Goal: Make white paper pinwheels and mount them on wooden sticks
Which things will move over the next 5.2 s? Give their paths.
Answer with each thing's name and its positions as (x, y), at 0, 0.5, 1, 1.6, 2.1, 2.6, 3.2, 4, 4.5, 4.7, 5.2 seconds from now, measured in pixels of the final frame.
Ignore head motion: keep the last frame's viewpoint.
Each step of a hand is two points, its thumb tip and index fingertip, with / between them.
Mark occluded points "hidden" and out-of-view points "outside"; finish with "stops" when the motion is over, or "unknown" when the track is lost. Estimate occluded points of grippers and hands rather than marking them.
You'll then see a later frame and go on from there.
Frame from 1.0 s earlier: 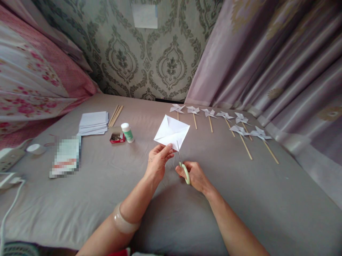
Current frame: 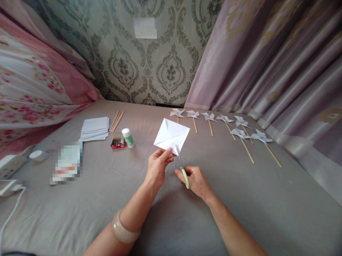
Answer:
white paper square with diagonal cuts: (172, 136) (172, 137) (181, 140) (180, 140) (180, 140) (179, 140) (164, 135) (178, 141) stops
scissors with light green handles: (182, 168) (182, 168) (187, 166) (186, 165) (186, 165) (186, 165) (195, 185) (227, 185) (224, 179) (222, 177) (230, 177)
left hand: (174, 149)/(171, 154) (174, 149)/(172, 154) (181, 155)/(180, 159) (181, 154)/(179, 159) (181, 154)/(179, 159) (179, 153)/(177, 158) (168, 147)/(164, 151) (179, 154)/(175, 157) (181, 155)/(176, 159) (182, 155)/(177, 159) (183, 154)/(177, 156)
right hand: (174, 173)/(184, 181) (174, 173)/(184, 181) (177, 170)/(185, 177) (178, 170)/(187, 177) (179, 169)/(188, 178) (178, 168)/(186, 178) (188, 191)/(204, 197) (224, 190)/(231, 196) (227, 183)/(228, 181) (226, 183)/(221, 181) (229, 183)/(226, 179)

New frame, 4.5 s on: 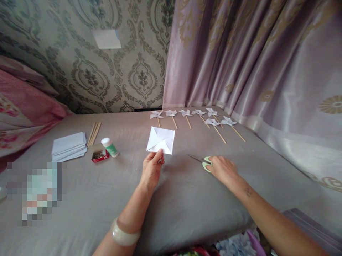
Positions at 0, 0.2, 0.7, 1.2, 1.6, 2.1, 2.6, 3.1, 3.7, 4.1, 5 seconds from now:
white paper square with diagonal cuts: (161, 140) (161, 140) (162, 139) (162, 139) (163, 140) (166, 142) (176, 153) stops
scissors with light green handles: (204, 162) (202, 161) (208, 159) (268, 155) (265, 153) (265, 161) stops
left hand: (164, 150)/(161, 156) (164, 151)/(161, 155) (165, 150)/(161, 153) (166, 150)/(161, 152) (166, 150)/(163, 155) (169, 154)/(168, 157) (164, 154)/(163, 156) (171, 165)/(174, 162) (172, 165)/(175, 165) (156, 167)/(160, 166) (115, 150)/(112, 148)
right hand: (208, 166)/(210, 164) (207, 166)/(204, 166) (210, 165)/(208, 162) (268, 158)/(268, 160) (264, 157)/(261, 156) (175, 148)/(175, 149) (181, 155)/(183, 159) (183, 157)/(181, 154) (177, 163)/(174, 158) (178, 163)/(175, 159) (179, 158)/(177, 158)

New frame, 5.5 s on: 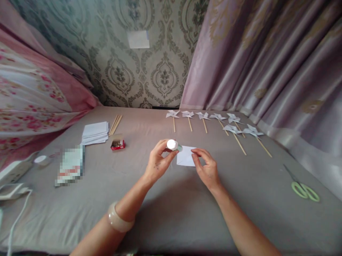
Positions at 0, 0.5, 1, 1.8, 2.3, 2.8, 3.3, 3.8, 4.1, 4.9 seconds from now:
green and white glue stick: (175, 146) (184, 154) (188, 151) (194, 145) (191, 147) (192, 147) (193, 148) (196, 146) (193, 149) (192, 146)
left hand: (178, 151)/(178, 145) (187, 158)/(185, 150) (186, 156)/(186, 150) (188, 167)/(188, 165) (190, 169)/(187, 166) (197, 170)/(192, 161) stops
right hand: (194, 155)/(191, 153) (193, 159)/(190, 150) (194, 154)/(194, 152) (191, 146)/(194, 143) (188, 148)/(190, 144) (189, 148)/(191, 146) (189, 147)/(192, 145) (193, 146)/(196, 145) (189, 149)/(191, 147) (188, 146)/(191, 144)

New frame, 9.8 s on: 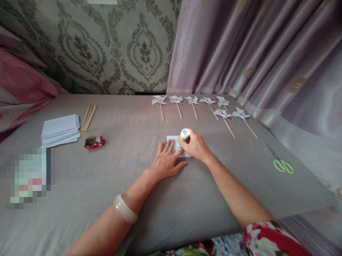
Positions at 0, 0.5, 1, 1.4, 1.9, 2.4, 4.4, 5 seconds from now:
green and white glue stick: (183, 137) (182, 138) (180, 136) (180, 136) (183, 136) (187, 136) (98, 131) (107, 134)
left hand: (186, 164)/(183, 152) (186, 163)/(184, 151) (185, 163)/(183, 152) (186, 163)/(183, 152) (186, 163)/(183, 152) (185, 163)/(183, 152) (108, 135)/(105, 136) (116, 139)/(109, 139)
right hand: (179, 139)/(181, 135) (178, 139)/(180, 136) (177, 137)/(179, 134) (178, 137)/(179, 134) (179, 137)/(180, 134) (182, 135)/(185, 133) (160, 180)/(156, 182) (186, 145)/(186, 147)

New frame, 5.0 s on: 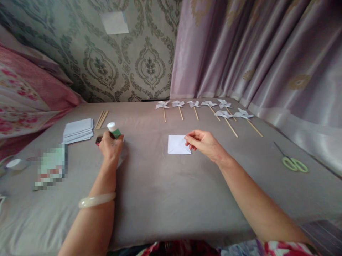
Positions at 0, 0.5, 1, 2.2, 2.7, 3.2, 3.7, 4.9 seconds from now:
left hand: (123, 136)/(117, 137) (126, 142)/(117, 142) (180, 165)/(175, 158) (178, 164)/(175, 164) (180, 165)/(177, 159) (181, 165)/(178, 157) (182, 163)/(179, 155) (182, 162)/(179, 153)
right hand: (184, 138)/(184, 141) (184, 155)/(184, 156) (188, 156)/(184, 159) (182, 155)/(180, 158) (182, 154)/(182, 152) stops

